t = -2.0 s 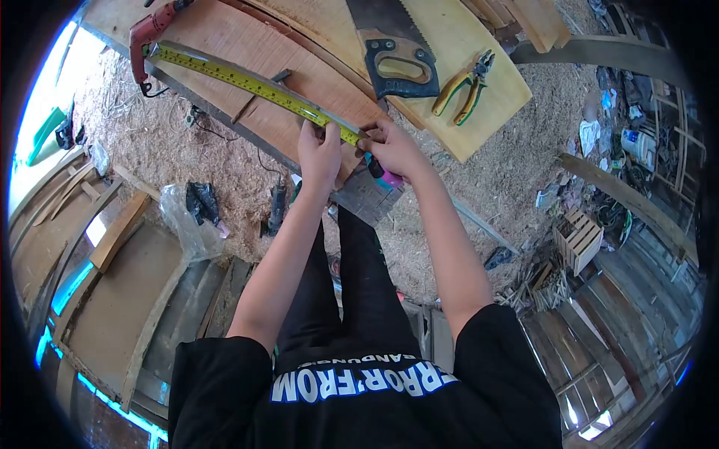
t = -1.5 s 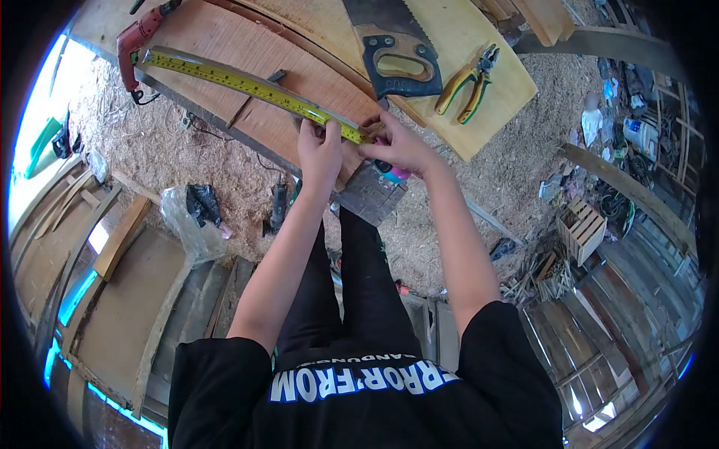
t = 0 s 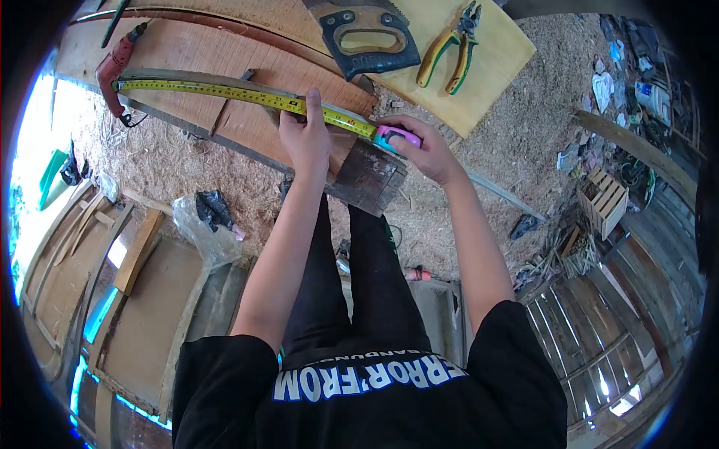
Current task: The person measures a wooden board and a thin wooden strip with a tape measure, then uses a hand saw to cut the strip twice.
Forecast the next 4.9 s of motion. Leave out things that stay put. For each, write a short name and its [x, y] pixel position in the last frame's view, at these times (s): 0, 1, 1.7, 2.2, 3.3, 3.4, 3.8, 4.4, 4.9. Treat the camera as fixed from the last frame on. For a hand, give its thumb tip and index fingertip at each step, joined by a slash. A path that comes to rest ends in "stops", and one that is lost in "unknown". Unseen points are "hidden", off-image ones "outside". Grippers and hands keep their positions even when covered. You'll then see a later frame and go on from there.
pink and blue tape measure with yellow blade: [395, 139] [401, 136] [401, 139] [400, 142] [352, 121] [349, 119] [364, 126] [393, 141] [384, 136]
hand saw with black and tan handle: [354, 22] [354, 22] [354, 22] [354, 22] [354, 22] [348, 6] [347, 13] [418, 104] [413, 208]
left hand: [313, 91]/[312, 95] [325, 94]/[321, 100] [323, 106]/[318, 97] [323, 107]/[319, 97] [322, 105]/[317, 98] [322, 106]/[317, 98] [321, 107]/[320, 103] [322, 108]/[316, 102] [326, 108]/[325, 103]
right hand: [389, 144]/[381, 125] [392, 144]/[390, 124] [394, 143]/[397, 126] [392, 146]/[400, 126] [366, 86]/[362, 61] [362, 83]/[358, 55] [363, 79]/[360, 54] [418, 210]/[425, 201] [403, 335]/[403, 316]

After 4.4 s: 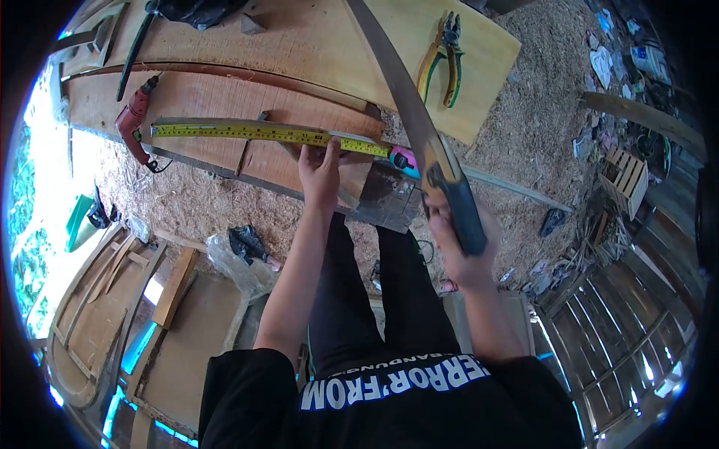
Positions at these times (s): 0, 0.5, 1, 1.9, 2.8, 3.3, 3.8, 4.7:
pink and blue tape measure with yellow blade: [404, 161] [395, 157] [423, 169] [412, 141] [391, 139] [399, 133] [403, 130] [439, 191]
long thin wooden strip: [359, 138] [358, 139] [371, 145] [394, 168] [389, 169] [387, 167] [390, 168] [362, 163]
hand saw with black and tan handle: [418, 123] [427, 221] [420, 267] [463, 275] [402, 45] [385, 46] stops
left hand: [335, 139]/[328, 135] [339, 139]/[337, 134] [348, 144]/[349, 140] [364, 158]/[360, 158] [365, 158]/[361, 154] [367, 160]/[362, 159] [365, 158]/[366, 161] [334, 172]/[347, 173]
right hand: [430, 221]/[435, 212] [431, 338]/[430, 320] [428, 394]/[425, 381] [466, 363]/[463, 352] [423, 156]/[433, 139] [406, 147]/[413, 131] [398, 128]/[412, 133] [428, 204]/[434, 179]

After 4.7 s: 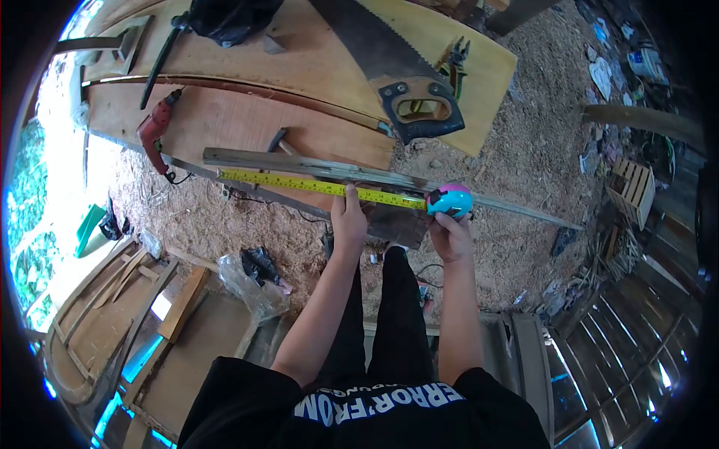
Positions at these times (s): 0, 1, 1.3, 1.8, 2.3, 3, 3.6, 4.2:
pink and blue tape measure with yellow blade: [449, 202] [448, 205] [447, 200] [459, 189] [457, 212] [448, 216] [448, 216] [440, 208]
long thin wooden strip: [375, 177] [348, 173] [360, 173] [371, 173] [366, 176] [360, 173] [360, 171] [372, 174]
left hand: [349, 185]/[361, 187] [327, 179]/[341, 188] [338, 181]/[349, 189] [337, 175]/[349, 177] [333, 178]/[345, 181] [337, 176]/[351, 183] [337, 175]/[350, 178] [341, 175]/[354, 198]
right hand: [439, 215]/[444, 191] [479, 213]/[461, 193] [476, 206]/[457, 191] [469, 206]/[458, 185] [484, 219]/[470, 194] [475, 225]/[463, 198] [469, 227]/[467, 199] [451, 206]/[450, 192]

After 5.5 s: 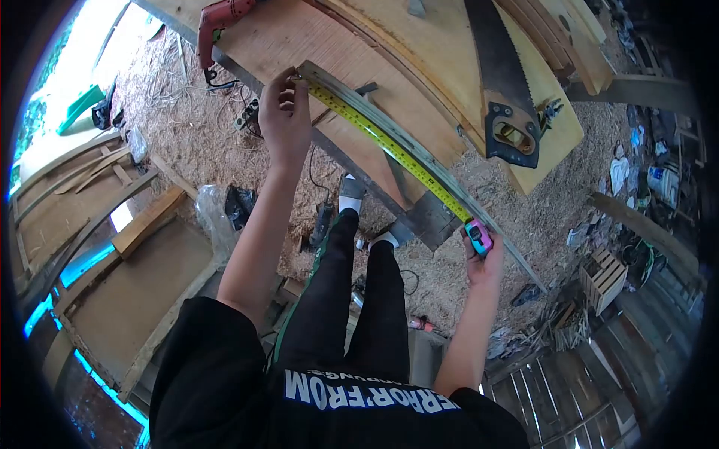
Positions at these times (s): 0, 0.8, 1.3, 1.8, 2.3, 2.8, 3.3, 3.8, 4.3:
pink and blue tape measure with yellow blade: [477, 236] [476, 233] [480, 220] [489, 217] stops
long thin wooden strip: [411, 146] [415, 145] [433, 165] [471, 189] stops
left hand: [303, 83]/[293, 70] [307, 75]/[298, 69] [431, 164]/[437, 156] [460, 201]/[471, 188] [450, 192]/[463, 183] stops
right hand: [492, 230]/[483, 222] [486, 228]/[477, 222] [496, 215]/[484, 210] [492, 211]/[488, 206] [491, 208]/[487, 207] [489, 210]/[487, 208] [490, 210]/[486, 210] [482, 210]/[490, 215] [504, 207]/[523, 197]

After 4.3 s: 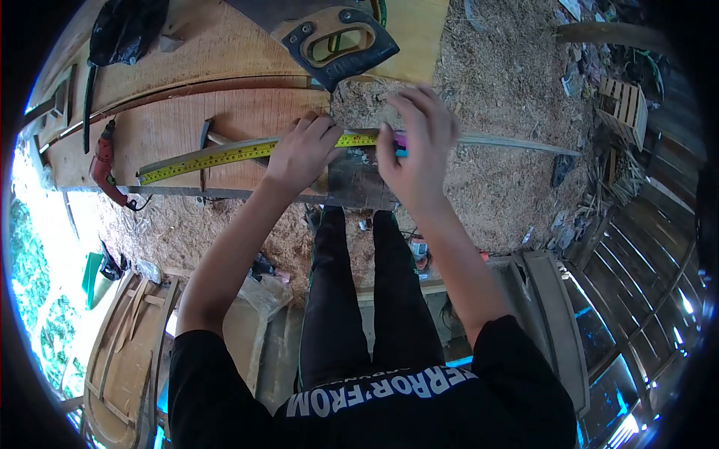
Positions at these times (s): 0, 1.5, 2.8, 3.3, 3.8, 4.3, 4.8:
pink and blue tape measure with yellow blade: [398, 143] [407, 146] [418, 147] stops
hand saw with black and tan handle: [308, 25] [476, 194] [480, 278] [475, 271] [472, 261] [471, 255] [468, 253]
right hand: [386, 128]/[392, 100] [492, 334]/[503, 322] [537, 384]/[516, 339] [544, 382]/[517, 333] [555, 369]/[519, 323] [556, 362]/[521, 318] [558, 362]/[522, 316]

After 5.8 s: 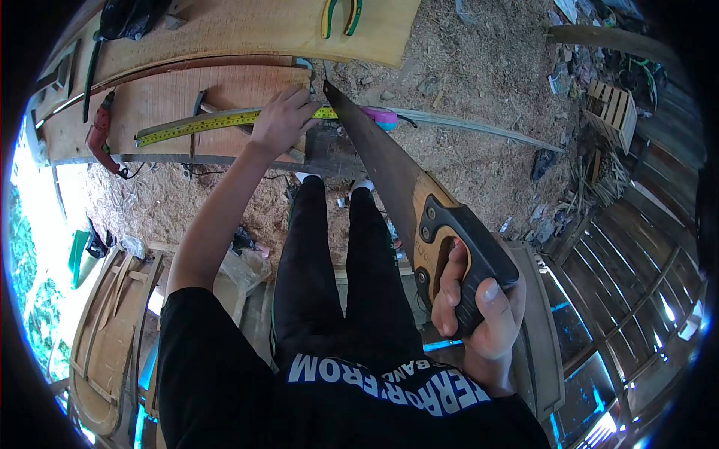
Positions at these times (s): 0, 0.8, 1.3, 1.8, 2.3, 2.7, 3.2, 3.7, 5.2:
pink and blue tape measure with yellow blade: [383, 118] [384, 118] [385, 117] [386, 116] [332, 113] stops
hand saw with black and tan handle: [402, 185] [403, 180] [411, 180] [411, 174] [398, 151] [389, 141] [386, 139] [386, 131] [396, 126]
right hand: [492, 285]/[455, 249] [492, 275]/[457, 243] [506, 263]/[469, 239] [509, 249]/[469, 229] [488, 200]/[453, 195] [485, 175]/[438, 178] [478, 183]/[445, 183] [478, 159]/[437, 169] [489, 159]/[450, 172]

